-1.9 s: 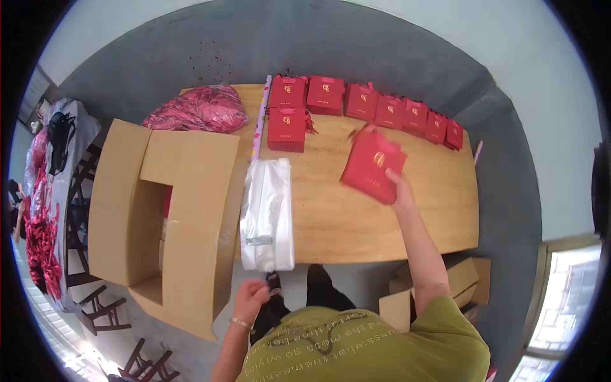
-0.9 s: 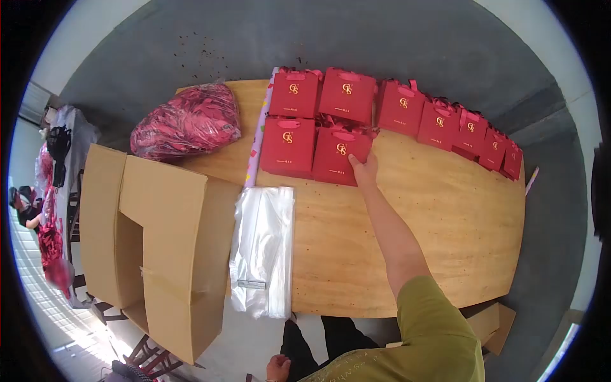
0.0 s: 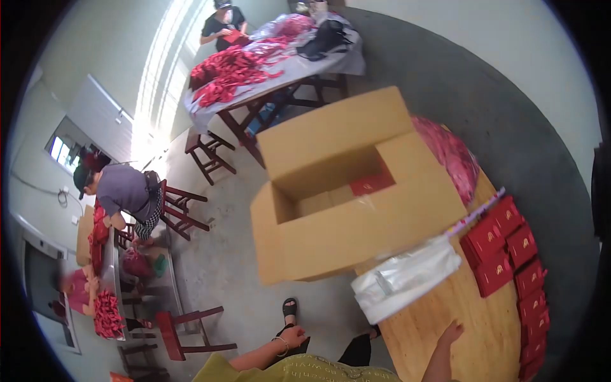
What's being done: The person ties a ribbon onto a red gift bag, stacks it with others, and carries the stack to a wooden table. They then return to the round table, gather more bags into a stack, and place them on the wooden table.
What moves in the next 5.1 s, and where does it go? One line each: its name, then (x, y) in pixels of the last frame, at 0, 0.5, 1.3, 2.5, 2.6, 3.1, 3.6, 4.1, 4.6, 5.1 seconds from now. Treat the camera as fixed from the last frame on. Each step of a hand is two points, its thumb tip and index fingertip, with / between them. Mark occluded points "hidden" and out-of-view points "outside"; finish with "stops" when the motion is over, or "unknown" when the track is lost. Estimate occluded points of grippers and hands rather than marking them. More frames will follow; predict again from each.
left hand: (306, 338)/(303, 334) (189, 270)/(190, 272) (162, 205)/(162, 206) (171, 106)/(172, 104) (174, 98)/(175, 96) (189, 83)/(187, 75) (192, 80)/(191, 73) unknown
right hand: (457, 321)/(459, 323) (216, 293)/(223, 290) (169, 176)/(172, 175) (176, 97)/(182, 95) (179, 94)/(188, 90) (186, 83)/(198, 79) (189, 80)/(198, 79) (188, 80)/(194, 75) (192, 78)/(197, 75) (184, 74)/(187, 71)

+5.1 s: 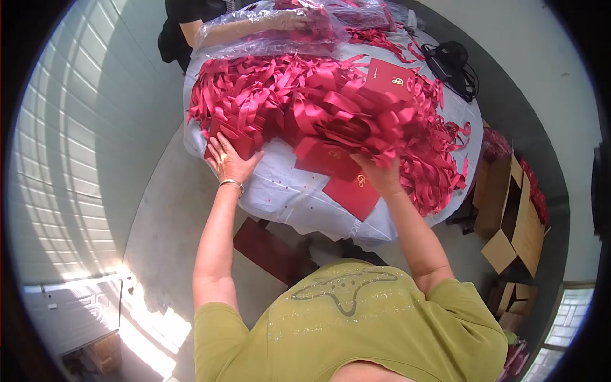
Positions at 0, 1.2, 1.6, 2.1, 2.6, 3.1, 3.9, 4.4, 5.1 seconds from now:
stack of red gift bags with ribbon handles: (339, 148) (327, 178) (321, 168) (314, 188) (299, 199) (291, 189) (253, 277) (281, 268) (300, 250)
red gift bag with gold logo: (227, 143) (227, 143) (227, 143) (227, 143) (227, 143) (227, 143) (202, 182) (311, 253) (307, 251)
left hand: (262, 154)/(217, 133) (320, 199)/(313, 175) (313, 212)/(313, 186) (306, 209)/(304, 189) (310, 213)/(302, 178) (303, 196)/(293, 175) (249, 296)/(241, 283) (285, 265)/(283, 251) (293, 260)/(286, 239)
right hand: (354, 156)/(363, 145) (349, 196)/(349, 170) (351, 167)/(335, 159) (347, 205)/(343, 183) (297, 209)/(299, 139) (282, 205)/(285, 158) (204, 175)/(206, 162) (302, 243)/(297, 232) (296, 236)/(283, 225)

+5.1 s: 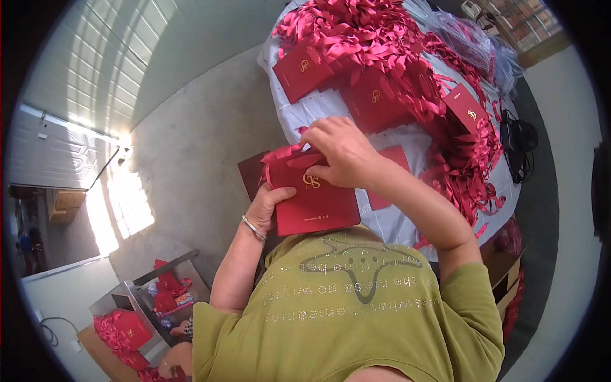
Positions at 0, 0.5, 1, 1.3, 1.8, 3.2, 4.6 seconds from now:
stack of red gift bags with ribbon handles: (307, 189) (323, 192) (296, 175) (322, 164) (345, 148) (343, 136) (333, 174)
red gift bag with gold logo: (314, 194) (328, 200) (280, 181) hidden hidden hidden hidden
left hand: (296, 192)/(301, 172) (313, 194)/(316, 169) (274, 186)/(287, 171) (300, 175)/(300, 147) (328, 162)/(333, 138) (328, 151)/(328, 127) (309, 176)/(341, 165)
right hand: (316, 168)/(312, 150) (290, 163)/(283, 164) (349, 142)/(348, 160) (340, 175)/(346, 125) (366, 165)/(376, 135) (403, 131)/(382, 113) (393, 212)/(399, 196)

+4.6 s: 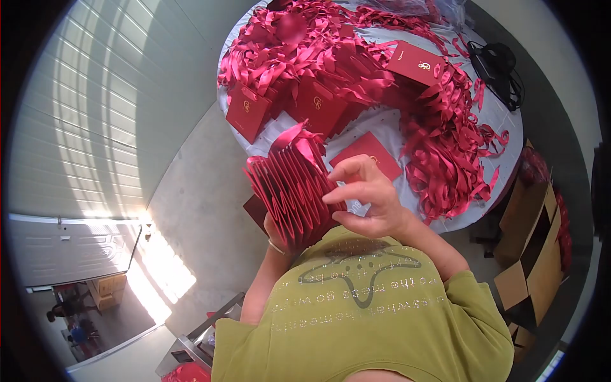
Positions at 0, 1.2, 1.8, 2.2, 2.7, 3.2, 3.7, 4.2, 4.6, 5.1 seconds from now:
stack of red gift bags with ribbon handles: (294, 194) (274, 199) (228, 206) (231, 202) (232, 197) (236, 197) (266, 200) (275, 205) (294, 199) (297, 201)
red gift bag with gold logo: hidden (264, 216) hidden hidden hidden hidden (266, 206) (283, 203) (297, 200) (300, 203)
red gift bag with gold logo: (316, 109) (316, 109) (316, 109) (316, 109) (316, 109) (309, 108) (335, 119) (305, 203) (321, 107) (323, 118)
left hand: (271, 204)/(301, 182) (257, 217)/(272, 195) (216, 225)/(223, 205) (217, 221)/(227, 201) (218, 215)/(230, 195) (220, 215)/(230, 194) (250, 206)/(256, 197) (280, 200)/(284, 197) (280, 199)/(285, 193) (285, 202)/(286, 193)
right hand: (340, 212)/(328, 199) (304, 225)/(284, 218) (331, 121)/(342, 117) (327, 119)/(334, 119) (330, 117)/(338, 118) (331, 113)/(341, 111) (369, 119)/(365, 114) (326, 166)/(320, 162) (353, 103)/(335, 104) (350, 124)/(342, 124)

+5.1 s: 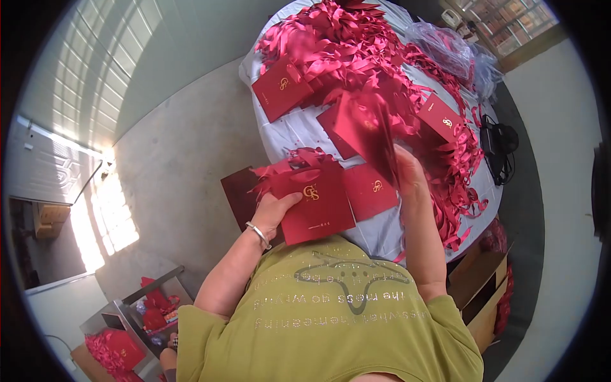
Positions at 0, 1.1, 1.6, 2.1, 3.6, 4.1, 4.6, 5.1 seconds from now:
stack of red gift bags with ribbon handles: (310, 199) (298, 203) (296, 204) (316, 203) (312, 207) (316, 206) (315, 202) (331, 165)
red gift bag with gold logo: (313, 202) (301, 218) (299, 223) (318, 207) hidden hidden hidden hidden
red gift bag with gold logo: (374, 134) (341, 206) (338, 210) (371, 128) (325, 200) (321, 203) (319, 206) (324, 197)
left hand: (300, 195)/(299, 186) (278, 176)/(304, 180) (285, 194)/(301, 187) (301, 202)/(305, 195) (302, 199)/(308, 185) (287, 198)/(305, 194) (303, 203)/(308, 195) (309, 183)/(311, 155)
right hand: (390, 148)/(381, 145) (350, 175)/(352, 175) (344, 181)/(347, 180) (391, 119)/(386, 114) (342, 179)/(341, 166) (336, 187)/(343, 167) (338, 194)/(361, 170) (350, 183)/(357, 149)

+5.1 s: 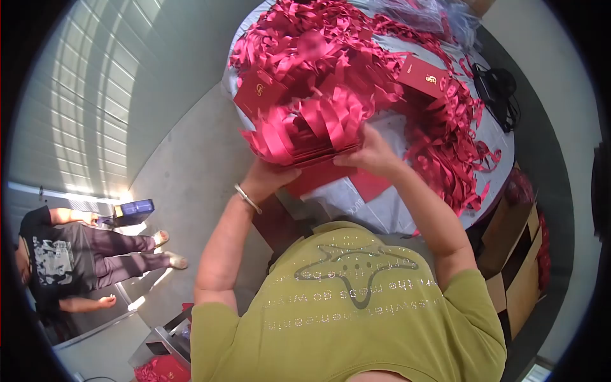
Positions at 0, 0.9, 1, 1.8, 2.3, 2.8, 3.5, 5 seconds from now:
stack of red gift bags with ribbon handles: (313, 151) (317, 150) (320, 155) (334, 191) (331, 203) (305, 181) hidden (377, 164)
red gift bag with gold logo: (317, 184) (318, 166) (320, 165) hidden hidden hidden hidden (360, 167)
left hand: (296, 174)/(293, 147) (306, 158)/(306, 139) (306, 157)/(309, 143) (305, 200)/(326, 187) (301, 199)/(324, 182) (285, 187)/(315, 176) unknown
right hand: (336, 164)/(336, 129) (338, 166)/(338, 137) (339, 166)/(336, 137) (355, 100)/(311, 133) (319, 156)/(317, 121) (365, 201)/(367, 172) (354, 205)/(341, 203) (395, 199)/(399, 172)

